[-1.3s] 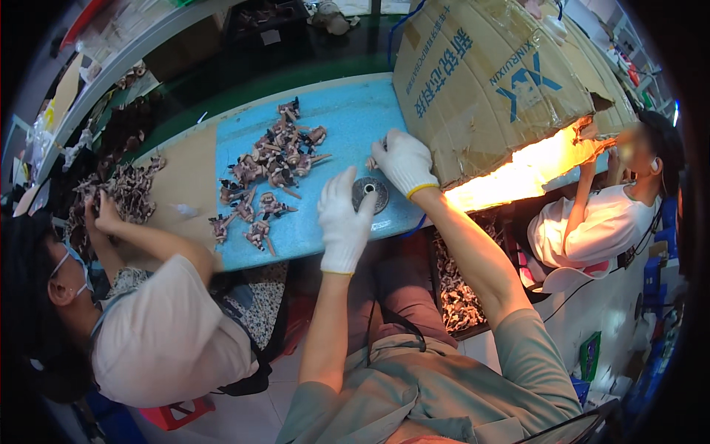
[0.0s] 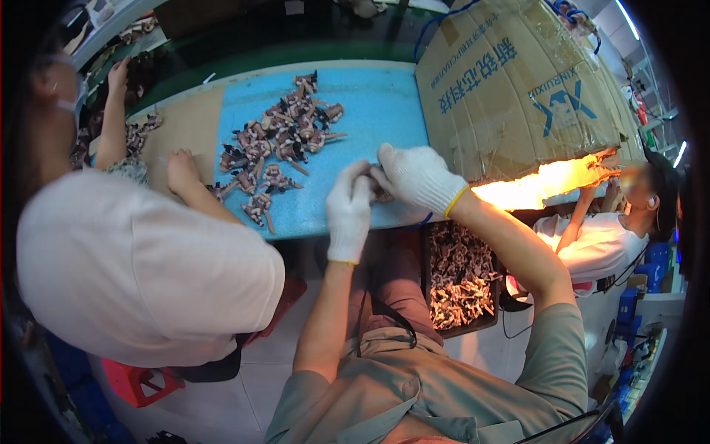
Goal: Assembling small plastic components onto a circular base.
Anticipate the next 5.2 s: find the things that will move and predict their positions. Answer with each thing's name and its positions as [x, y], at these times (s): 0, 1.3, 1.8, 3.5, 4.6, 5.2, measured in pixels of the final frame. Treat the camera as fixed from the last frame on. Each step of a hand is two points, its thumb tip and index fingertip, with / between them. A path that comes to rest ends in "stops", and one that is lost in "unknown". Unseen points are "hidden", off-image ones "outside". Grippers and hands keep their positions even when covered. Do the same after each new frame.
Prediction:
small pink and black plastic figurine: [377, 184] [410, 206] [400, 216] [392, 199] hidden hidden
left hand: [373, 176]/[370, 166] [399, 209]/[406, 217] [382, 199]/[397, 216] [380, 206]/[373, 188] [420, 222]/[422, 221] [370, 198]/[370, 192]
right hand: [377, 171]/[392, 160] [407, 213]/[415, 193] [412, 204]/[411, 192] [425, 205]/[408, 210] [427, 228]/[431, 219] [400, 164]/[400, 160]

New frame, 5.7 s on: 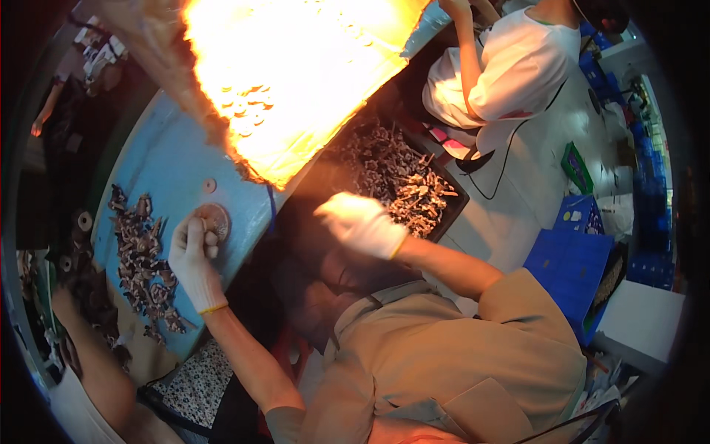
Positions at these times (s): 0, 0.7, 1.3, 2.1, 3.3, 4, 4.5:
small pink and black plastic figurine: hidden hidden [428, 193] [251, 230] hidden [212, 217] [235, 249]
left hand: [194, 216]/[200, 212] [192, 221]/[192, 213] [225, 276]/[218, 261] [244, 254]/[238, 236] [181, 214]/[186, 198] [184, 234]/[203, 217] [230, 260]/[216, 245]
right hand: [334, 216]/[325, 210] [422, 189]/[426, 174] [424, 202]/[423, 191] [242, 245]/[242, 212] [222, 208]/[216, 196] [190, 207]/[203, 181] [220, 229]/[241, 230]

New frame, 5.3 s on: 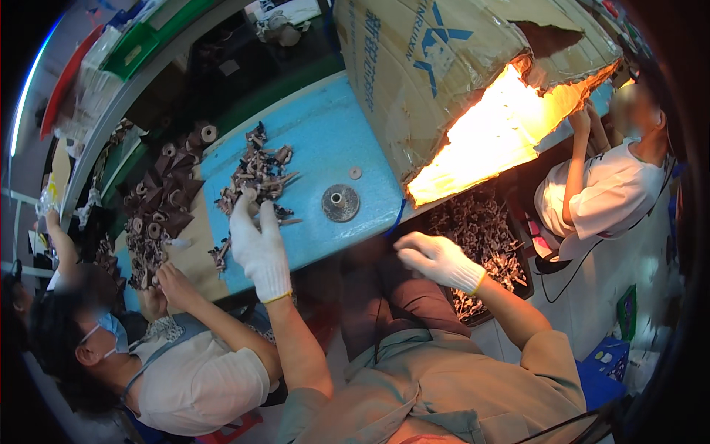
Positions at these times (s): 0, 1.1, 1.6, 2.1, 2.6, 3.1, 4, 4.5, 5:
small pink and black plastic figurine: hidden hidden [503, 242] [465, 256] [391, 231] [336, 199] [339, 192] [340, 188] [369, 232]
small pink plastic ring: [355, 172] [340, 195] [336, 195] [336, 195] [336, 195] hidden hidden hidden hidden
left hand: [268, 202]/[249, 194] [332, 194]/[333, 193] [317, 198]/[317, 193] [439, 265]/[434, 240] [388, 250]/[396, 242] [344, 200]/[332, 185] [320, 171]/[332, 167] [300, 184]/[318, 178] [364, 238]/[355, 217]
right hand: [407, 252]/[406, 247] [488, 245]/[499, 239] [500, 240]/[505, 238] [477, 245]/[473, 251] [385, 236]/[388, 213] [333, 188]/[345, 172] [340, 196]/[343, 188] [332, 178]/[343, 167] [364, 207]/[368, 211]

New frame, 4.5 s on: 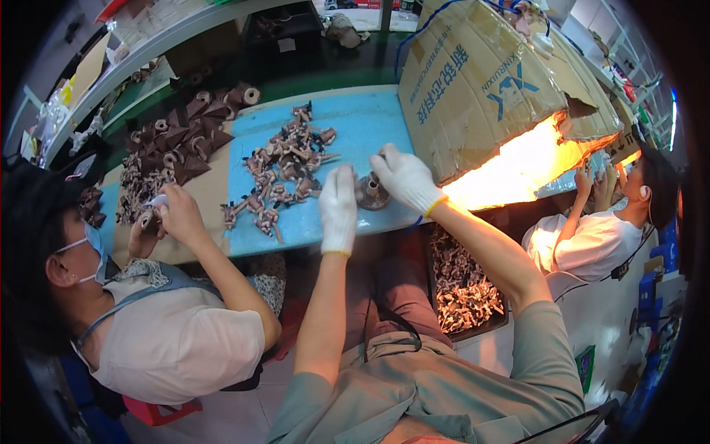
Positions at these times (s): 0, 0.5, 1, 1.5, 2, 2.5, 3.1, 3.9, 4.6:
small pink and black plastic figurine: [374, 181] [398, 222] [402, 245] [405, 269] [417, 260] [417, 252] [414, 254] [377, 226] hidden
left hand: [346, 165]/[356, 166] [396, 225]/[390, 206] [414, 272]/[397, 277] [392, 255]/[407, 271] [400, 255]/[406, 254] [409, 255]/[406, 245] [405, 254]/[404, 239] [360, 226]/[356, 217] [348, 197]/[339, 185]
right hand: [371, 169]/[380, 164] [400, 199]/[397, 206] [402, 256]/[404, 248] [409, 255]/[411, 247] [416, 251]/[418, 246] [426, 234]/[422, 239] [422, 238]/[419, 237] [403, 227]/[392, 228] [455, 142]/[458, 143]

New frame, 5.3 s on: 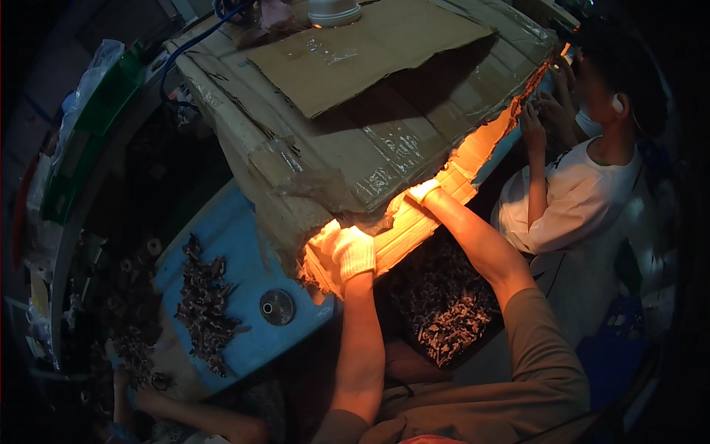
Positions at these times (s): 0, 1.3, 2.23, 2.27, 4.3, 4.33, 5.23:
left hand: [357, 210]/[344, 201] [354, 198]/[341, 189] [346, 259]/[345, 237] [348, 257]/[347, 235] [384, 232]/[378, 224] [384, 232]/[377, 224] [372, 219]/[355, 213]
right hand: [391, 174]/[394, 174] [417, 170]/[421, 168] [400, 164]/[399, 154] [401, 166]/[400, 156] [404, 151]/[402, 139] [403, 157]/[401, 144] [371, 150]/[367, 133]

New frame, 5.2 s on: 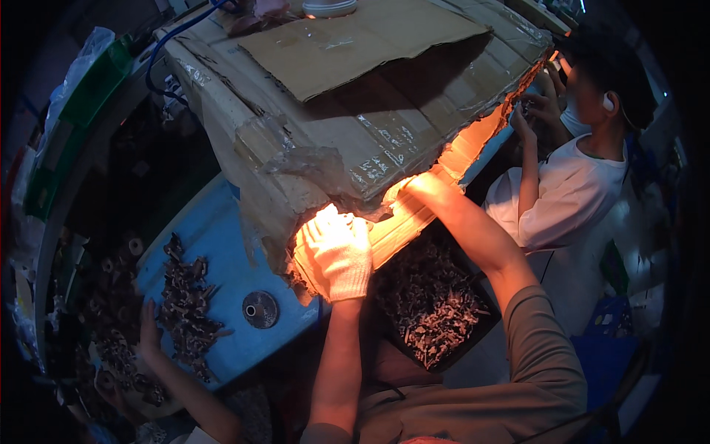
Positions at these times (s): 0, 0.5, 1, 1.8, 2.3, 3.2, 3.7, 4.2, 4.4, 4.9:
left hand: [355, 220]/[338, 214] [369, 243]/[361, 236] [358, 248]/[351, 241] [378, 233]/[368, 228] [371, 230]/[362, 222] [373, 241]/[365, 227] [372, 242]/[367, 230] [371, 248]/[362, 233] [367, 292]/[364, 270] [249, 313]/[250, 302]
right hand: [355, 150]/[351, 133] [388, 148]/[383, 133] [393, 156]/[386, 140] [386, 146]/[378, 130] [377, 189]/[363, 171] [366, 175]/[359, 158] [338, 170]/[356, 171] [360, 175]/[364, 167] [376, 260]/[372, 254] [389, 336]/[384, 327]

